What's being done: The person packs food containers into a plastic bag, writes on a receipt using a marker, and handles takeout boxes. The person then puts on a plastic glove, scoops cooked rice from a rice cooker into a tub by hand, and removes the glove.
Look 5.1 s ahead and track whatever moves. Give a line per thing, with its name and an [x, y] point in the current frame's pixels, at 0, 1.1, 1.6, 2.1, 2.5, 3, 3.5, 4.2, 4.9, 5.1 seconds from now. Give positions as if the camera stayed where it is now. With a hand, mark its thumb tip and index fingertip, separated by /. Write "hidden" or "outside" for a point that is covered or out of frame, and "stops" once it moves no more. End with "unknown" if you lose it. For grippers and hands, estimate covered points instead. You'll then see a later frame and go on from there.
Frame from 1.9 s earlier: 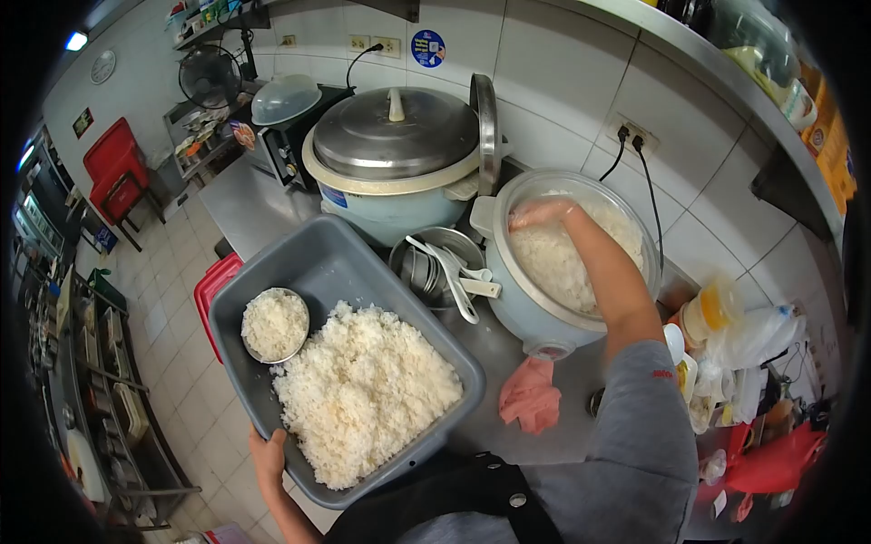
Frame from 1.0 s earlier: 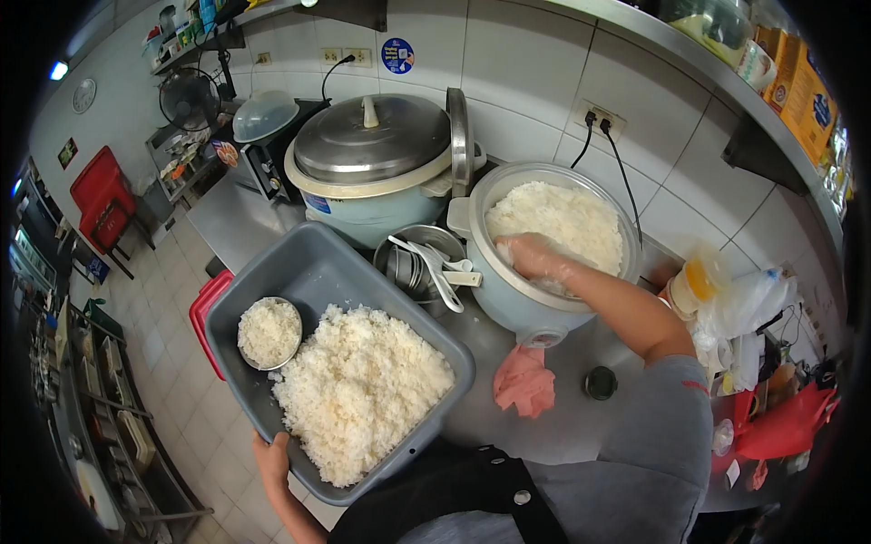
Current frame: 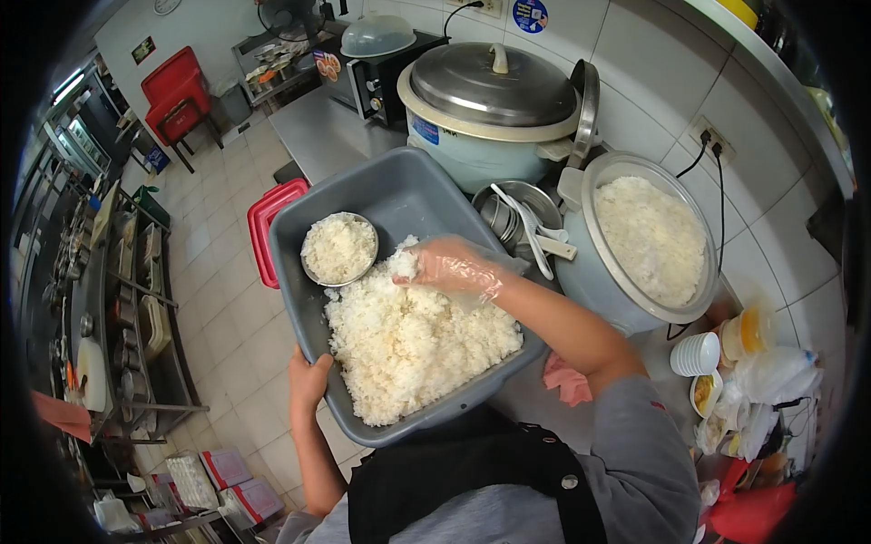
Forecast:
smaller steel rice cooker lid: [587, 113] [587, 113] [587, 113] [587, 113] [587, 113] [587, 113] [587, 113] [587, 113] [588, 133] [570, 127]
right hand: [403, 286]/[410, 257] [618, 273]/[599, 239] [616, 214]/[612, 190] [598, 217]/[604, 196] [596, 256]/[591, 210] [619, 202]/[620, 197] [571, 215]/[560, 183] [457, 221]/[450, 213] [591, 147]/[585, 151] [591, 130]/[587, 135]

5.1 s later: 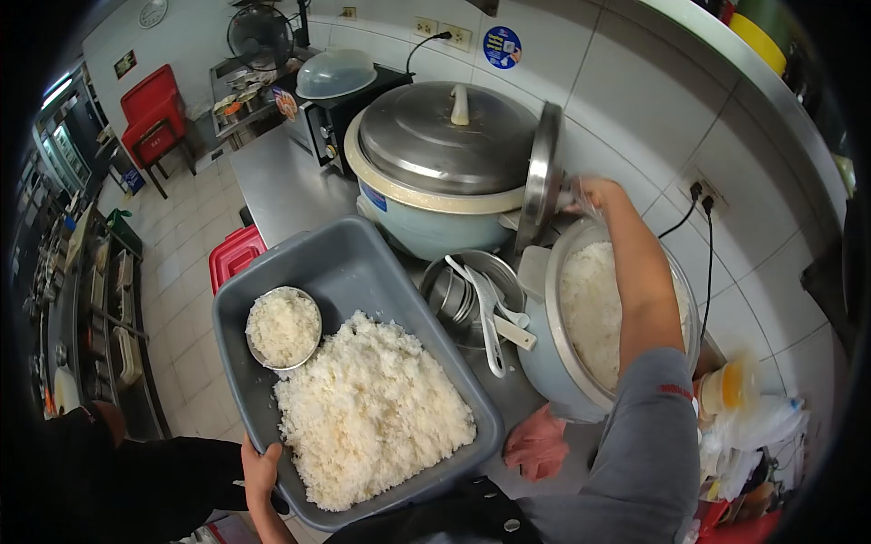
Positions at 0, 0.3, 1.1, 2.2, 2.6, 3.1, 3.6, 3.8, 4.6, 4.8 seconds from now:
gray plastic tub of rice: [351, 371] [354, 374] [351, 381] [333, 385] [344, 386] [342, 380] [299, 326] [293, 303] [296, 292] [296, 292]
smaller steel rice cooker lid: [543, 177] [559, 120] [622, 297] [700, 304] stops
left hand: [275, 448]/[268, 427] [275, 449]/[266, 425] [275, 447]/[268, 425] [267, 436]/[263, 415] [270, 435]/[264, 412] [276, 432]/[274, 425] [253, 377]/[253, 375] [253, 345]/[252, 348] [312, 327]/[301, 306] [344, 338]/[345, 337]
right hand: [566, 185]/[561, 190] [599, 115]/[592, 117] [665, 270]/[669, 266] [428, 370]/[443, 340] [435, 379]/[455, 369] [416, 362]/[420, 354] [352, 308]/[359, 306] [344, 297]/[353, 294] [346, 296]/[324, 308] [383, 328]/[351, 335]

